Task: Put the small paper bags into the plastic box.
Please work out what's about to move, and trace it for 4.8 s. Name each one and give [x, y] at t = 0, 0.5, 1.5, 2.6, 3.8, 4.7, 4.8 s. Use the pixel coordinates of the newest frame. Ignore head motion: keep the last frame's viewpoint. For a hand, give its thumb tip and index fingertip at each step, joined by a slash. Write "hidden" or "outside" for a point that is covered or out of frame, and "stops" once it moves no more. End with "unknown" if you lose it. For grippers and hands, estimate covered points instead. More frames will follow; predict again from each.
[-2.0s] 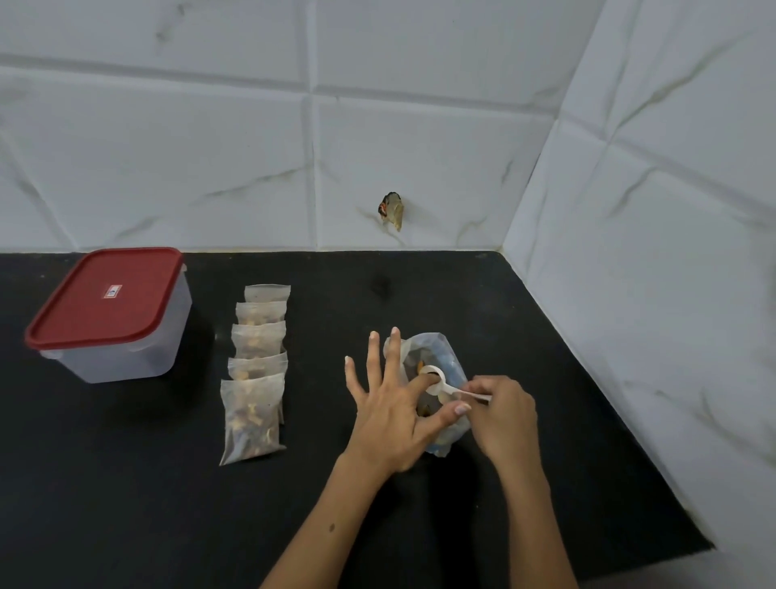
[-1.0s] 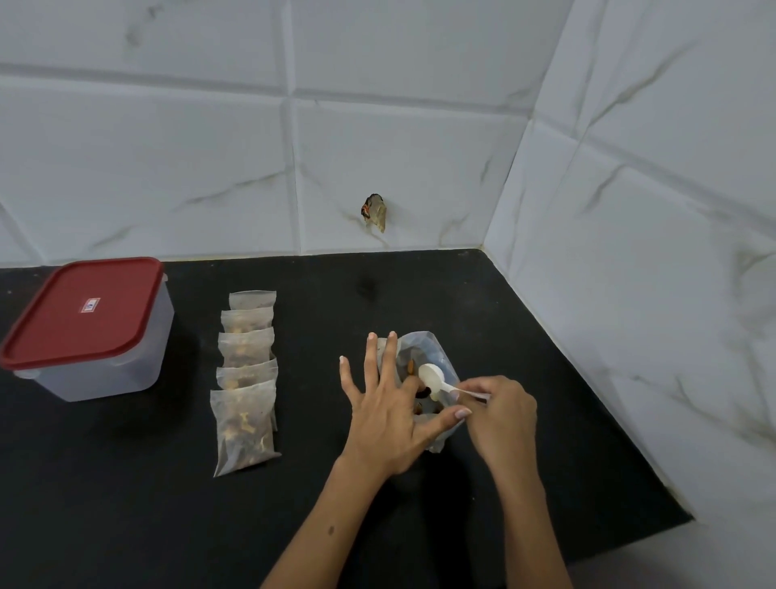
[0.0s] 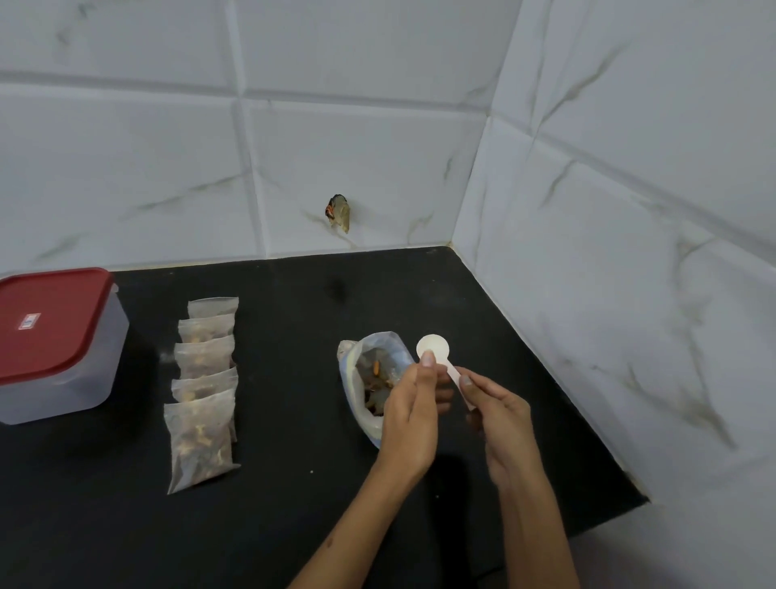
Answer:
white plastic measuring spoon: [449, 368] [494, 403] [486, 419] stops
clear zip bag with blue seal: [376, 386] [376, 386] [376, 386] [340, 360] [329, 357] [344, 379] [347, 379]
left hand: [427, 351]/[458, 368] [479, 376]/[501, 394] [425, 365]/[432, 378] [327, 395]/[328, 366] [319, 369]/[301, 338] [316, 325]/[319, 362] [326, 336]/[327, 357]
right hand: [459, 382]/[454, 367] [502, 417]/[499, 406] [481, 395]/[478, 385] [378, 361]/[368, 371] [351, 365]/[362, 369] [368, 329]/[386, 355] [366, 345]/[380, 355]

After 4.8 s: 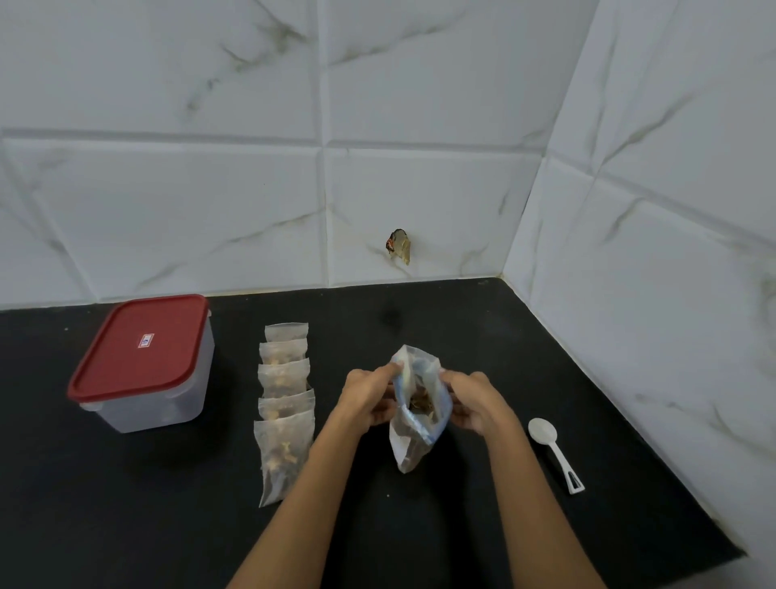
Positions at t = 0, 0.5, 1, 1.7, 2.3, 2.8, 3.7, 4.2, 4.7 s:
clear zip bag with blue seal: [420, 406] [419, 399] [426, 406] [418, 395] [408, 364] [421, 383] [420, 395] [422, 405] [430, 400]
left hand: [403, 363]/[403, 383] [395, 366]/[388, 360] [402, 356]/[395, 354] [410, 329]/[374, 307] [406, 370]/[412, 374] [412, 389]/[413, 383] [414, 366]/[406, 383] [403, 352]/[393, 366] [409, 375]/[404, 371]
right hand: [437, 373]/[447, 384] [438, 381]/[450, 363] [429, 369]/[433, 360] [410, 334]/[423, 326] [439, 378]/[429, 377] [442, 369]/[436, 378] [435, 370]/[435, 372] [439, 372]/[434, 368] [453, 361]/[449, 358]

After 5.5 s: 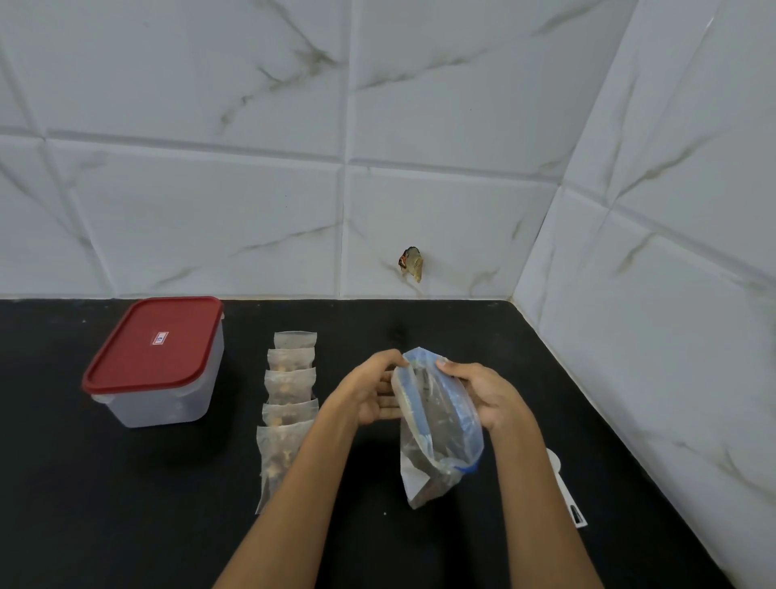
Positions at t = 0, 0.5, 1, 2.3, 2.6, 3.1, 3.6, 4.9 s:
clear zip bag with blue seal: [435, 425] [444, 430] [425, 431] [412, 386] [403, 393] [414, 388] [413, 399] [416, 417]
left hand: [411, 367]/[413, 380] [418, 371]/[413, 377] [418, 345]/[401, 340] [397, 391]/[390, 392] [402, 378]/[408, 378] [414, 399]/[418, 399] [406, 391]/[394, 390] [407, 373]/[410, 389]
right hand: [433, 368]/[428, 375] [432, 366]/[434, 369] [432, 349]/[438, 348] [443, 399]/[454, 406] [436, 386]/[431, 403] [438, 388]/[428, 389] [421, 396]/[434, 404] [428, 390]/[427, 397]

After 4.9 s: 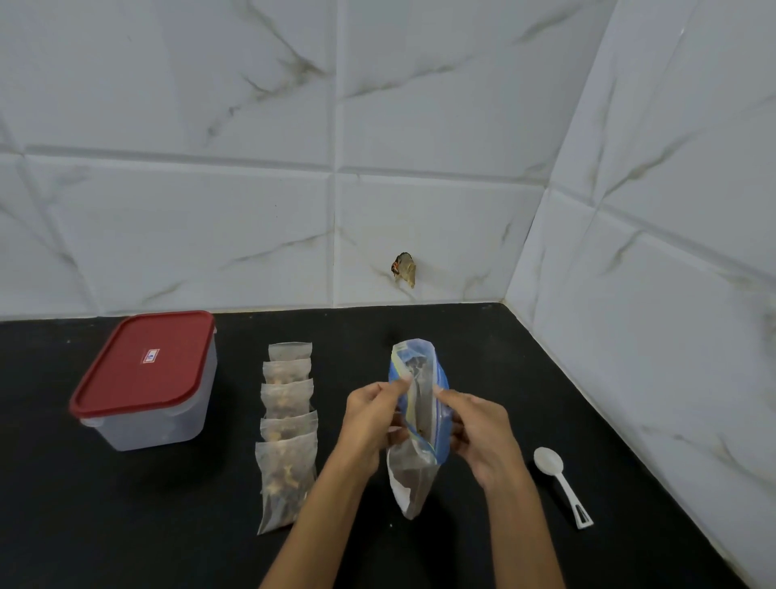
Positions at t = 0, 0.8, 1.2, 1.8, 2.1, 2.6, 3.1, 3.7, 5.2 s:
clear zip bag with blue seal: [418, 425] [426, 430] [425, 429] [423, 431] [427, 428] [422, 422] [423, 405] [432, 410] [423, 410]
left hand: [408, 381]/[412, 397] [414, 384]/[407, 387] [387, 375]/[383, 366] [389, 377]/[390, 366] [409, 356]/[398, 353] [412, 349]/[386, 363] [368, 382]/[348, 359] [404, 392]/[407, 388] [395, 441]/[389, 383]
right hand: [430, 397]/[429, 404] [438, 388]/[445, 390] [463, 399]/[462, 380] [454, 374]/[456, 362] [446, 365]/[448, 351] [441, 419]/[470, 418] [493, 390]/[468, 381] [394, 381]/[409, 375] [494, 389]/[484, 372]

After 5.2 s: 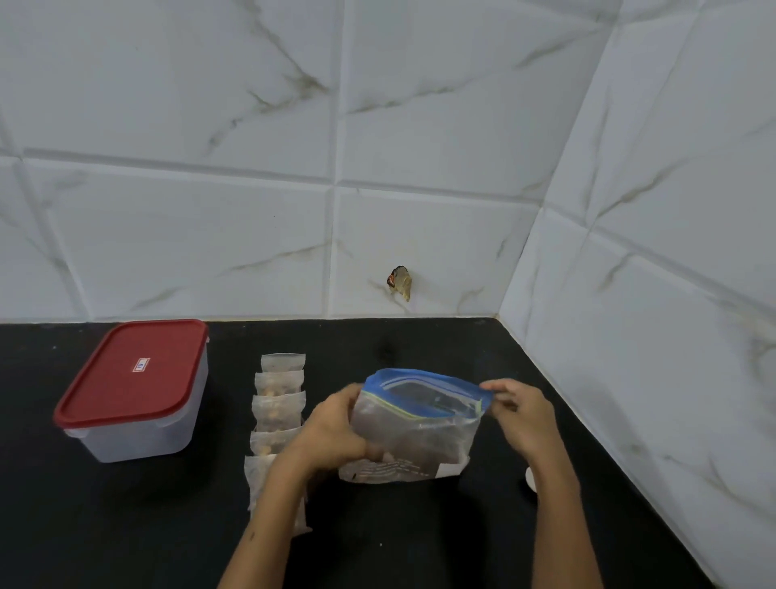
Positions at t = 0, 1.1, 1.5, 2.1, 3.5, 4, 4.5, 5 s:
clear zip bag with blue seal: [416, 426] [404, 433] [413, 440] [419, 439] [425, 444] [422, 438] [420, 439] [429, 435]
left hand: [387, 457]/[382, 398] [473, 377]/[474, 378] [490, 398]/[492, 388] [381, 394]/[381, 351] [369, 383]/[373, 382] [367, 378]/[373, 377] [371, 380]/[369, 382] [376, 371]/[373, 379]
right hand: [487, 406]/[477, 388] [447, 492]/[456, 490] [471, 417]/[471, 391] [495, 410]/[490, 401] [374, 387]/[370, 380] [390, 384]/[386, 376] [400, 394]/[397, 382] [440, 398]/[442, 390]

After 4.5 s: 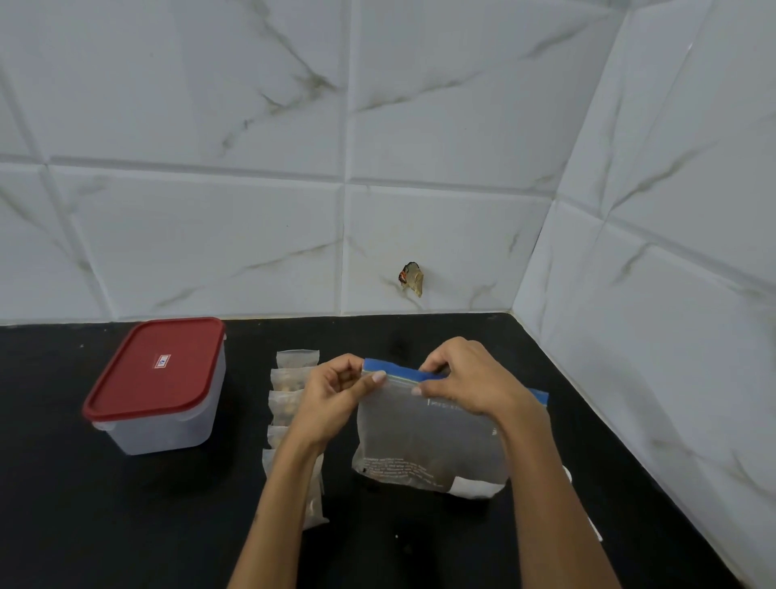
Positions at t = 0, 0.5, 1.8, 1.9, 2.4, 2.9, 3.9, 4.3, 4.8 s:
clear zip bag with blue seal: [434, 431] [443, 427] [438, 479] [439, 479] [432, 479] stops
left hand: [384, 374]/[382, 376] [389, 365]/[387, 373] [376, 499]/[380, 469] [400, 443]/[403, 415] [437, 459]/[424, 408] [432, 480]/[431, 443] [431, 548]/[424, 545] [424, 551]/[425, 538] [399, 541]/[403, 532]
right hand: [413, 387]/[410, 376] [453, 391]/[455, 384] [513, 522]/[508, 487] [513, 439]/[509, 418] [440, 443]/[466, 406] [460, 450]/[476, 407] [441, 533]/[440, 531] [440, 548]/[438, 544] [467, 544]/[462, 526]

